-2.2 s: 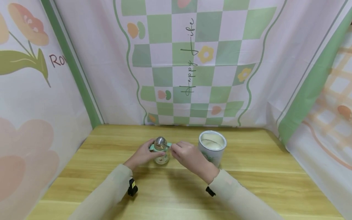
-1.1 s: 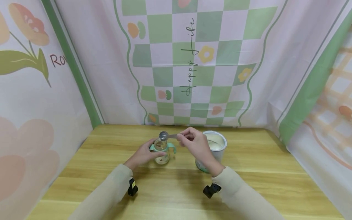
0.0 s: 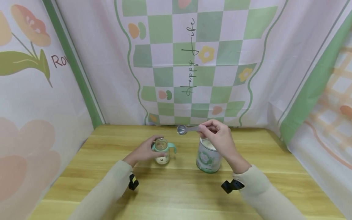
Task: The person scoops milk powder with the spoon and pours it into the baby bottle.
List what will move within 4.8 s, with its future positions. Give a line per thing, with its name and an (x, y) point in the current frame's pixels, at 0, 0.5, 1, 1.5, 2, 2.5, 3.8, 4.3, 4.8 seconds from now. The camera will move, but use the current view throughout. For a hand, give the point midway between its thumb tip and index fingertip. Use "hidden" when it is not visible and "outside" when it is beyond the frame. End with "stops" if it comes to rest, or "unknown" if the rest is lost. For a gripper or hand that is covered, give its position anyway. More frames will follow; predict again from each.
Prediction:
metal measuring spoon: (190, 129) (198, 128) (208, 126) (215, 129) (219, 131) (218, 140) (209, 138) stops
left hand: (172, 145) (176, 142) (187, 139) (199, 141) (213, 142) (221, 144) stops
right hand: (207, 127) (217, 126) (228, 123) (234, 125) (237, 127) (231, 135) (221, 139) (216, 142) (216, 140)

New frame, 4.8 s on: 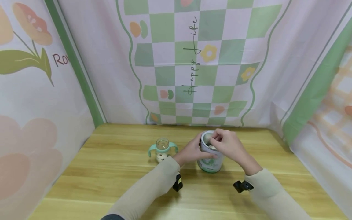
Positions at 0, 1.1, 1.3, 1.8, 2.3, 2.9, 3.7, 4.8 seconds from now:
metal measuring spoon: (210, 140) (215, 139) (217, 139) (218, 139) (218, 139) (219, 138) (220, 139) (217, 131)
left hand: (222, 144) (222, 144) (221, 144) (221, 144) (221, 144) (221, 144) (221, 143) (197, 132)
right hand: (218, 140) (230, 136) (232, 135) (235, 135) (235, 135) (237, 133) (237, 134) (236, 127)

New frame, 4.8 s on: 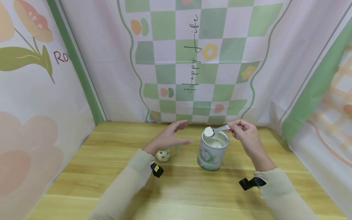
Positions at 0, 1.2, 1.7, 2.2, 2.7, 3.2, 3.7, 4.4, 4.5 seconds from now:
metal measuring spoon: (217, 130) (195, 130) (185, 130) (176, 132) (172, 133) (170, 136) (168, 140) stops
left hand: (197, 130) (172, 140) (173, 142) stops
right hand: (236, 126) (214, 125) (204, 125) (193, 128) (187, 132) (184, 134) (181, 140) (181, 147) (181, 147)

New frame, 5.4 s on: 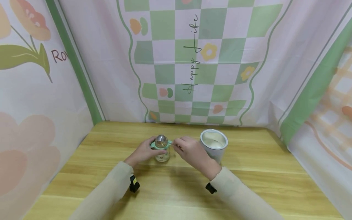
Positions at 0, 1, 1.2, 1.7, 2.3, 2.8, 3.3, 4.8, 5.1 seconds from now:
metal measuring spoon: (166, 142) (170, 135) (174, 133) (187, 131) (202, 130) (213, 131) (218, 135) (216, 141) (215, 142)
left hand: (172, 144) (172, 144) (172, 144) (172, 144) (174, 139) (183, 138) (197, 137) (220, 142) (221, 143)
right hand: (180, 146) (189, 131) (193, 129) (206, 126) (221, 126) (231, 126) (235, 129) (227, 140) (226, 142)

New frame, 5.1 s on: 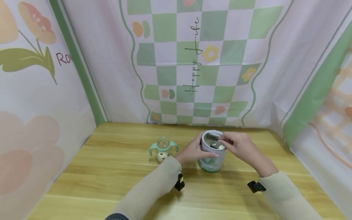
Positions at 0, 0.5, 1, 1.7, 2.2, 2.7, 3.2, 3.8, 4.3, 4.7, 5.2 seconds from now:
metal measuring spoon: (217, 143) (215, 145) (214, 143) (217, 140) (218, 138) (219, 137) (220, 137) (220, 136) (220, 135) (219, 134) (217, 132)
left hand: (222, 143) (222, 143) (222, 143) (222, 142) (222, 142) (221, 142) (221, 143) (220, 142) (221, 142) (214, 139) (207, 138)
right hand: (228, 143) (223, 144) (224, 139) (232, 134) (234, 133) (238, 131) (237, 131) (238, 130) (238, 129) (237, 128) (235, 126)

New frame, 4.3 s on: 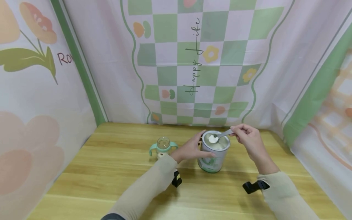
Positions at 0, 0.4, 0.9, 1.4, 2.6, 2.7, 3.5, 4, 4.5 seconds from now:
metal measuring spoon: (221, 136) (219, 135) (217, 133) (214, 132) (189, 129) (186, 129) (171, 133) (168, 138) (168, 142)
left hand: (221, 142) (214, 139) (207, 139) (193, 137) (175, 143) stops
right hand: (238, 129) (237, 128) (235, 126) (232, 125) (207, 123) (204, 123) (187, 128) (182, 136) (179, 143)

